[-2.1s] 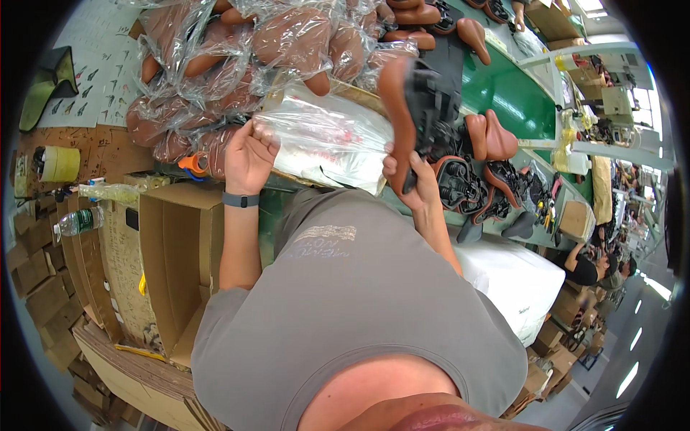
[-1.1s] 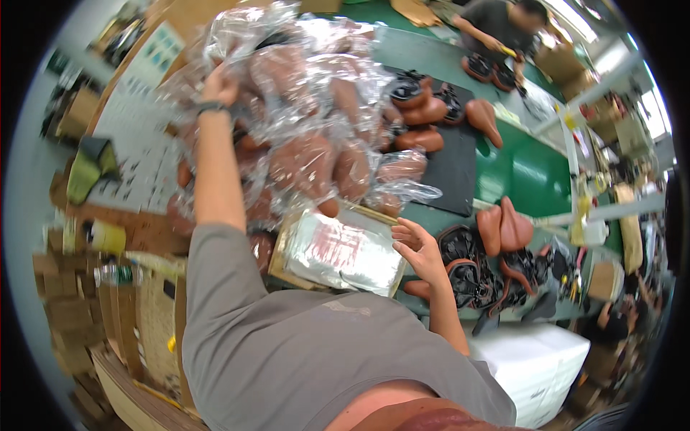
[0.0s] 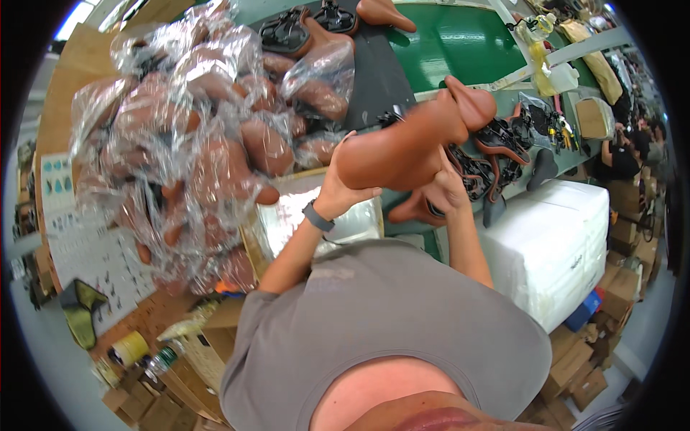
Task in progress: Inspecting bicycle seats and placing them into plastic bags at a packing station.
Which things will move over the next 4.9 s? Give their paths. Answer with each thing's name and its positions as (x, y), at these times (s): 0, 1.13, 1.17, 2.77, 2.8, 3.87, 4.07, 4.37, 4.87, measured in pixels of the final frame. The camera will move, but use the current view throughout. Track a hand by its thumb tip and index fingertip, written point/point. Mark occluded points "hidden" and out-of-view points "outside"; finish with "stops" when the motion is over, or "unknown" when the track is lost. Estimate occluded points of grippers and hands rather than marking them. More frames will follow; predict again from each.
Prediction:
brown bicycle seat: (397, 149) (423, 223) (419, 225) (359, 220) (356, 219) (83, 133) (122, 120) (95, 118) (95, 118)
clear plastic bag: hidden (298, 216) (297, 217) (319, 227) (319, 234) (88, 132) (121, 118) (93, 120) (93, 120)
brown bicycle seat: (286, 32) (286, 32) (286, 32) (286, 32) (286, 32) (286, 32) (286, 32) (286, 32) (294, 19)
left hand: (377, 190)/(356, 139) (331, 218)/(327, 213) (330, 220)/(325, 216) (335, 220)/(336, 218) (339, 231)/(339, 228) (92, 175)/(91, 168) (127, 138)/(122, 138) (315, 166)/(314, 153) (306, 45)/(295, 21)
right hand: (436, 173)/(424, 132) (420, 268)/(419, 252) (417, 268)/(414, 252) (379, 243)/(370, 210) (378, 242)/(370, 208) (367, 250)/(360, 232) (393, 213)/(393, 197) (374, 97)/(379, 91) (351, 51)/(371, 48)

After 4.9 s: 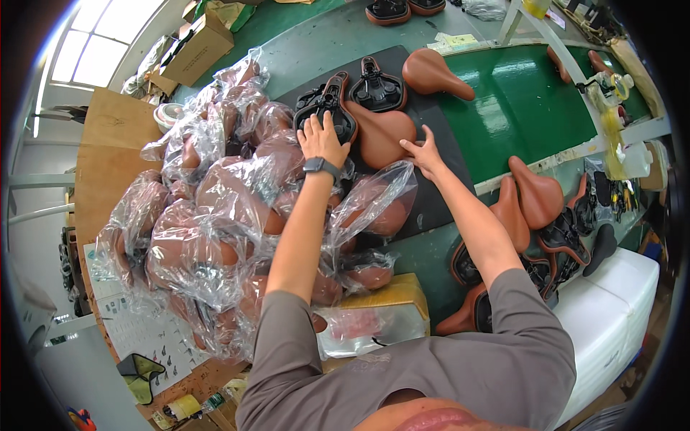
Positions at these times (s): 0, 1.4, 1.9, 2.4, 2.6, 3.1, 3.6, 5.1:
brown bicycle seat: (433, 74) (471, 169) (471, 207) (484, 223) (521, 269) (528, 423) (409, 426) (415, 406)
clear plastic bag: hidden hidden hidden hidden hidden hidden (339, 404) (354, 333)
brown bicycle seat: (325, 111) (322, 104) (323, 100) (402, 145) (452, 210) (456, 282) stops
brown bicycle seat: (382, 134) (417, 223) stops
brown bicycle seat: (377, 87) (380, 91) (443, 161) stops
left hand: (343, 145)/(325, 115) (411, 111)/(392, 93) (346, 102)/(323, 90) (401, 144)/(389, 145) (441, 219)/(427, 217) (452, 329)/(455, 310) (447, 420)/(460, 417) (386, 351)/(389, 347)
right hand: (398, 142)/(421, 127) (482, 205)/(488, 175) (477, 248)/(486, 218) (483, 253)/(494, 226) (507, 298)/(538, 266) (523, 422)/(510, 392) (472, 400)/(432, 400) (422, 402)/(430, 382)

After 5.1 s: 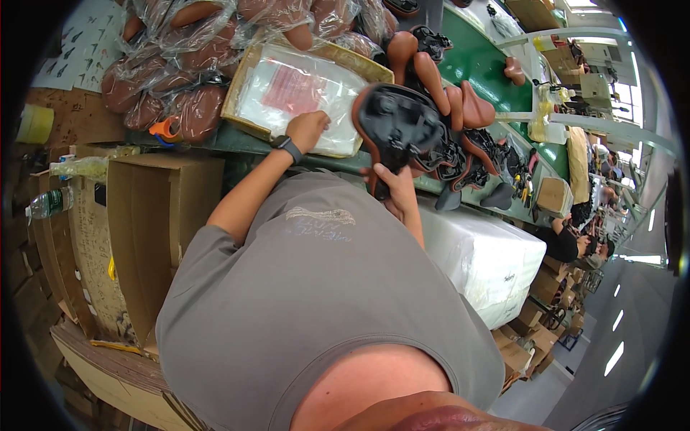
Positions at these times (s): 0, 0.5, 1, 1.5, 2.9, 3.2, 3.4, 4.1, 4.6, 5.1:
brown bicycle seat: (397, 129) (372, 110) (362, 116) outside hidden hidden hidden hidden hidden hidden
clear plastic bag: (296, 95) (289, 112) (362, 116) outside hidden hidden hidden hidden hidden hidden
brown bicycle seat: (429, 78) (429, 78) (429, 78) (429, 78) (443, 64) (430, 76) (415, 87) (450, 158) (426, 151) (400, 131)
left hand: (327, 121)/(326, 123) (238, 108)/(247, 110) (356, 165)/(357, 163) outside (343, 82)/(348, 65) (426, 189)/(451, 162) (438, 132)/(460, 105) (348, 118)/(340, 115) stops
right hand: (377, 163)/(384, 149) (363, 159)/(350, 141) (359, 149)/(368, 128) (376, 124)/(387, 93) (461, 107)/(431, 99) (449, 119)/(401, 111) (445, 135)/(389, 130) (440, 198)/(426, 189) (406, 183)/(413, 180) (392, 158)/(392, 155)

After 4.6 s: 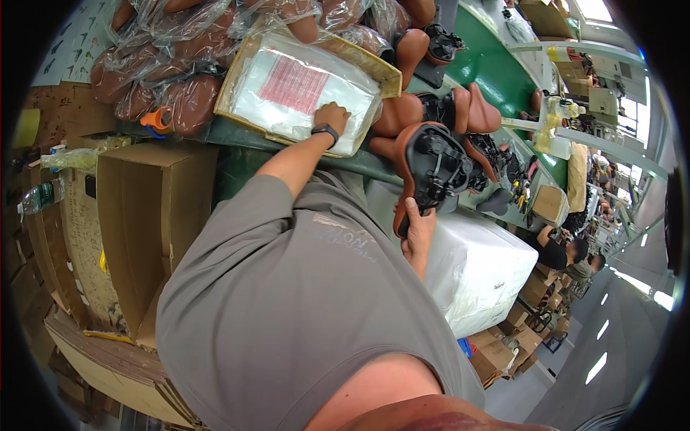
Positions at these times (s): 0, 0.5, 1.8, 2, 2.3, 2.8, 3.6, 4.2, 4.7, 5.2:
brown bicycle seat: (431, 167) (406, 143) (319, 106) (302, 114) (324, 112) (300, 114) (331, 112) outside hidden outside
clear plastic bag: (302, 92) (301, 90) (278, 134) (286, 156) (289, 150) (285, 160) (252, 99) outside hidden outside
left hand: (349, 113)/(342, 114) (350, 118)/(345, 112) (279, 129)/(282, 125) (306, 148)/(311, 150) (294, 145)/(298, 142) (297, 139)/(301, 135) (280, 108)/(285, 110) (212, 1)/outside (136, 0)/(135, 2) (363, 121)/(367, 115)
right hand: (407, 197)/(414, 192) (395, 169)/(395, 164) (337, 142)/(318, 128) (323, 151)/(316, 139) (340, 153)/(331, 137) (322, 154)/(315, 141) (344, 157)/(362, 112) (322, 136)/(321, 78) (405, 136)/(414, 119) (395, 74)/(407, 75)

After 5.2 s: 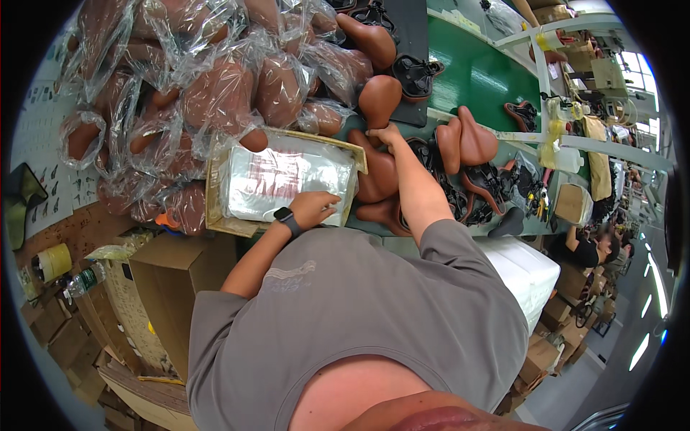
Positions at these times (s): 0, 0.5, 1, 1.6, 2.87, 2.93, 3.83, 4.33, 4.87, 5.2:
brown bicycle seat: (379, 101) (404, 151) (352, 243) (329, 284) (343, 270) (348, 267) (381, 271) (271, 223) (315, 205) (278, 207)
clear plastic bag: (282, 181) (282, 181) (282, 181) (282, 181) (282, 181) (282, 181) (277, 183) (243, 232) (237, 238) (230, 258)
left hand: (334, 206)/(337, 197) (398, 178)/(381, 114) (350, 214)/(335, 164) (342, 262)/(302, 219) (353, 249)/(325, 217) (360, 249)/(334, 213) (305, 173)/(306, 176) (276, 219)/(273, 215) (187, 237)/(193, 231) (254, 267)/(258, 261)
right hand: (368, 128)/(384, 121) (395, 184)/(425, 160) (366, 260)/(397, 233) (352, 286)/(379, 262) (351, 284)/(379, 258) (356, 283)/(385, 258) (376, 290)/(377, 268) (294, 256)/(284, 226) (328, 240)/(312, 215) (309, 245)/(318, 195)

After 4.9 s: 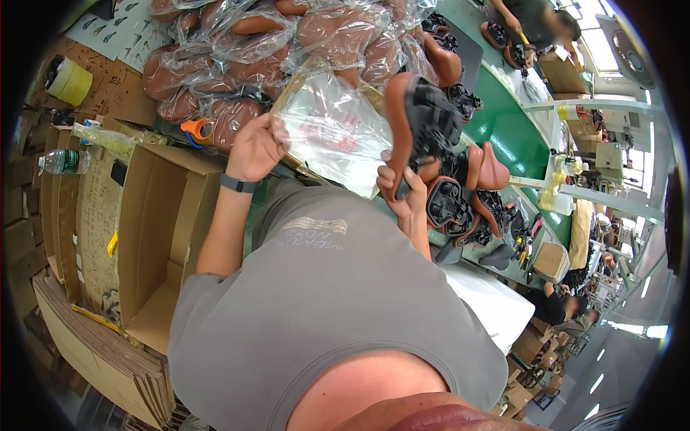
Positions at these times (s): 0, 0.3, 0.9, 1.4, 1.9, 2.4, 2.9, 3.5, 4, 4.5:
brown bicycle seat: (420, 127) (368, 129) outside outside outside outside hidden hidden hidden hidden
clear plastic bag: (332, 127) (358, 119) outside outside outside outside hidden hidden hidden hidden
brown bicycle seat: (464, 103) (464, 103) (464, 103) (464, 103) (467, 105) (453, 129) (416, 165) (457, 228) (438, 213) (376, 136)
clear plastic bag: hidden hidden (335, 132) (335, 132) (335, 132) (335, 132) (335, 132) (338, 132) (333, 131) (323, 149)
left hand: (260, 114)/(272, 111) (360, 146)/(358, 147) outside outside (368, 155)/(372, 145) (413, 110)/(420, 124) (417, 134)/(413, 119) (387, 164)/(380, 160) (360, 148)/(358, 141) (317, 145)/(323, 146)
right hand: (408, 169)/(393, 148) (372, 180)/(398, 138) (388, 160)/(403, 123) (418, 186)/(429, 172) (482, 101)/(475, 101) (492, 139)/(472, 124) (442, 178)/(406, 170) (458, 260)/(441, 239) (414, 241)/(414, 232) (377, 166)/(366, 159)

